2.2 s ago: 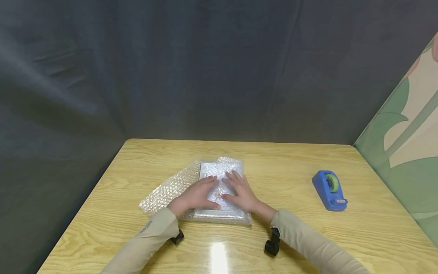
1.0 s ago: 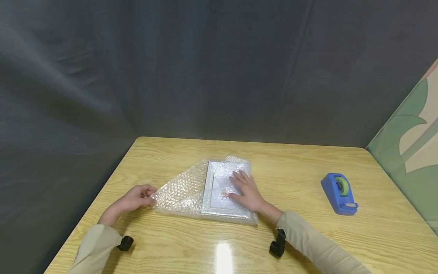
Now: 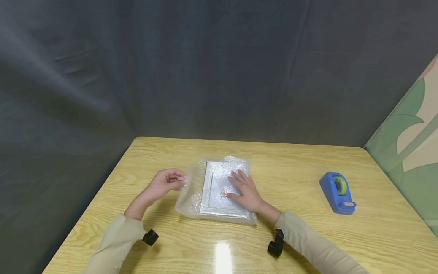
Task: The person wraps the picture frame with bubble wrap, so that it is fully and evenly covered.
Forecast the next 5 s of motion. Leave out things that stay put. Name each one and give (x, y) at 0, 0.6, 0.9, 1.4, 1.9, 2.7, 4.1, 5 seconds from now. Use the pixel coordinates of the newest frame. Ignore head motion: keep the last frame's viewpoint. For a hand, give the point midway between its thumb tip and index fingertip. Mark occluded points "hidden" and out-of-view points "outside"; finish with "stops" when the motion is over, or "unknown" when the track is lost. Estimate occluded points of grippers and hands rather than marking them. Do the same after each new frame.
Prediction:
clear bubble wrap sheet: (217, 191) (225, 191) stops
left hand: (191, 180) (226, 187) (231, 193) (233, 201) (213, 176) (208, 181) (217, 183) (225, 183)

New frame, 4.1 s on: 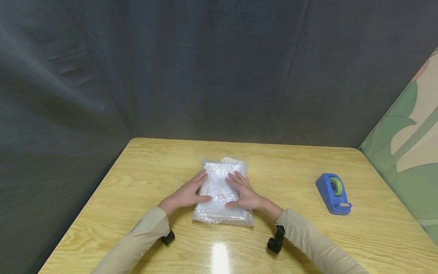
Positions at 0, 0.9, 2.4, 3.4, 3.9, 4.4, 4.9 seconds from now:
strip of clear tape: hidden hidden hidden (342, 200) (342, 200) (346, 203) (353, 221)
right hand: (231, 192) (232, 188) (342, 188) (349, 204) (350, 203) (355, 207) (364, 230)

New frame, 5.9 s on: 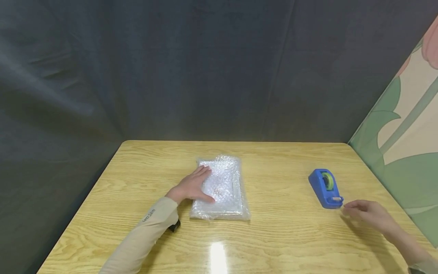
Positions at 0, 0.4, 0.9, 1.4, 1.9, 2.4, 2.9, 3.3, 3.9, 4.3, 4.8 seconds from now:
strip of clear tape: (342, 209) (339, 207) (338, 208) (337, 207) (338, 207) (328, 197) (285, 184) (249, 182) (220, 181) stops
right hand: (351, 210) (346, 206) (343, 205) (341, 205) (344, 206) (334, 195) (291, 181) (254, 178) (224, 176) (221, 176) (221, 178)

